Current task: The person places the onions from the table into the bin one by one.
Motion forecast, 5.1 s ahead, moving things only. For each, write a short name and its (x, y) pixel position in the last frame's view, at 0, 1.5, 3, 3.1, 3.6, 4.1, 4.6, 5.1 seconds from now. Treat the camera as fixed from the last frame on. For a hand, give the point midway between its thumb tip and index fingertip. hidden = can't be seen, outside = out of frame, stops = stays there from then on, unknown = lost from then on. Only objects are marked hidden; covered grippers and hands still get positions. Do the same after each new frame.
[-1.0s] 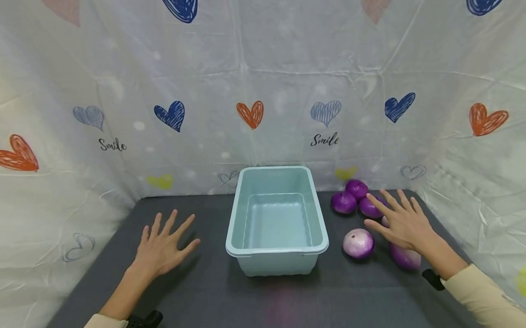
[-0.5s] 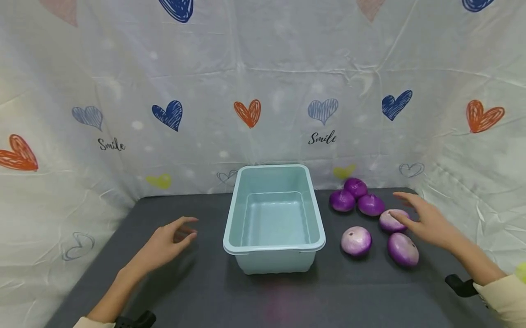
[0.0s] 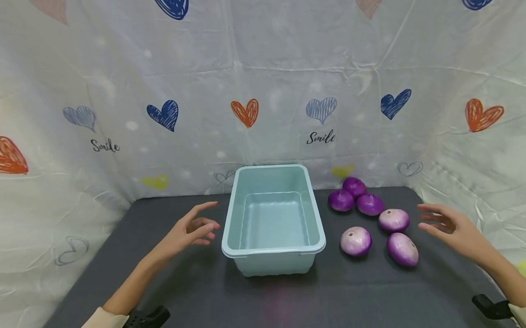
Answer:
pale purple onion: (403, 250) (401, 246) (344, 195) (340, 192) (316, 183) (300, 183) (289, 241) (289, 241)
left hand: (201, 213) (220, 217) stops
right hand: (397, 215) (381, 241) (329, 192) (325, 190) (302, 181) (286, 181) (294, 180) (320, 190)

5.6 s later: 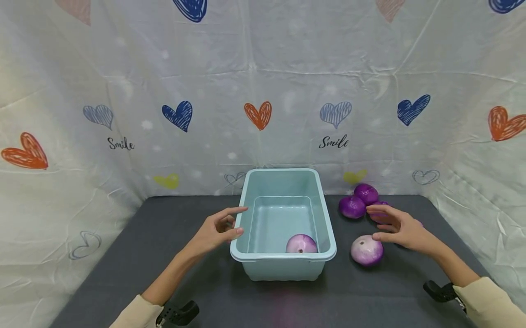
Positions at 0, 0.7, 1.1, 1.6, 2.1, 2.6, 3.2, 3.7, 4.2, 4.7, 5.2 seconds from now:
pale purple onion: (367, 250) (366, 248) (366, 248) (369, 242) (373, 229) (378, 213) (366, 202) (356, 194) (348, 190) (333, 188) (317, 192)
right hand: (352, 219) (350, 241) (349, 242) (353, 236) (358, 224) (363, 207) (351, 198) (341, 189) (331, 186) (316, 183) (303, 184)

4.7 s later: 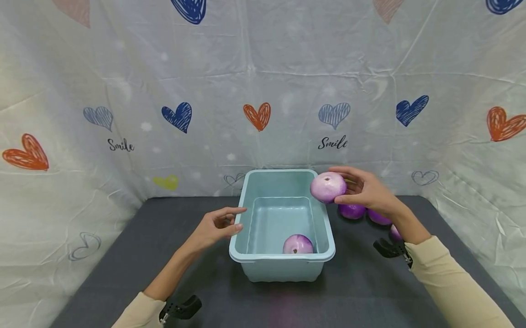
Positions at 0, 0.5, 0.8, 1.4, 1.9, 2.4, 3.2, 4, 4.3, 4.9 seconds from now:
pale purple onion: (328, 188) (312, 192) (272, 211) stops
pale purple onion: (400, 232) (400, 232) (400, 232) (400, 232) (400, 232) (400, 232) (400, 232) (419, 234) (416, 233) (413, 233)
right hand: (315, 184) (301, 185) (301, 184) (325, 186) (347, 188) (370, 194) (390, 214) (402, 226) (399, 229) (395, 228)

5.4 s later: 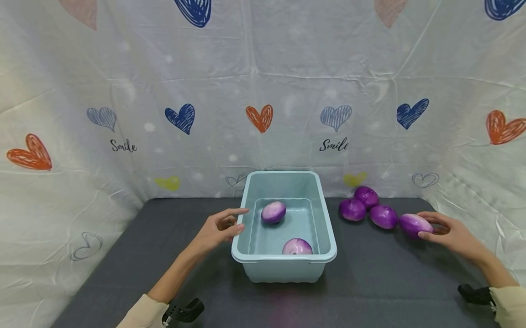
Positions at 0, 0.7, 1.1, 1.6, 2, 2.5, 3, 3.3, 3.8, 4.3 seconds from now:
pale purple onion: (415, 226) (408, 209) (393, 203) (368, 196) (349, 192) (332, 189) (320, 188) (297, 222) stops
right hand: (397, 221) (391, 207) (377, 200) (353, 194) (336, 189) (319, 186) (306, 186) (307, 184) (330, 185) (361, 191)

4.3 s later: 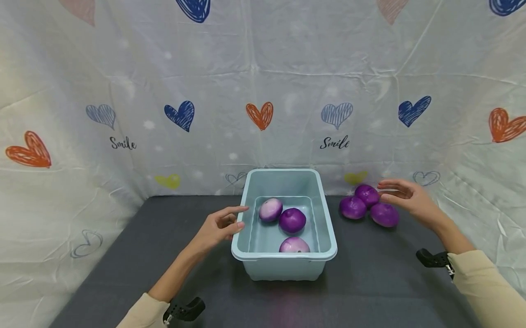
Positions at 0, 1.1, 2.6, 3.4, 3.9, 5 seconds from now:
dark purple onion: (384, 214) (385, 214) (395, 210) (377, 202) (360, 198) (318, 193)
right hand: (361, 189) (369, 210) (379, 206) (363, 199) (347, 194) (306, 188)

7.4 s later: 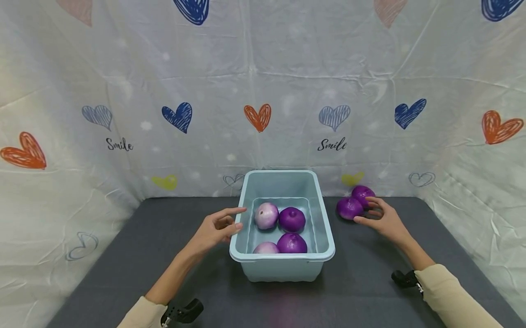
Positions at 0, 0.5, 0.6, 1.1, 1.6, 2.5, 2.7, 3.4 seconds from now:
right hand: (343, 206) (335, 207) (334, 207) (331, 205) (332, 205) (335, 207) (336, 208) (340, 204)

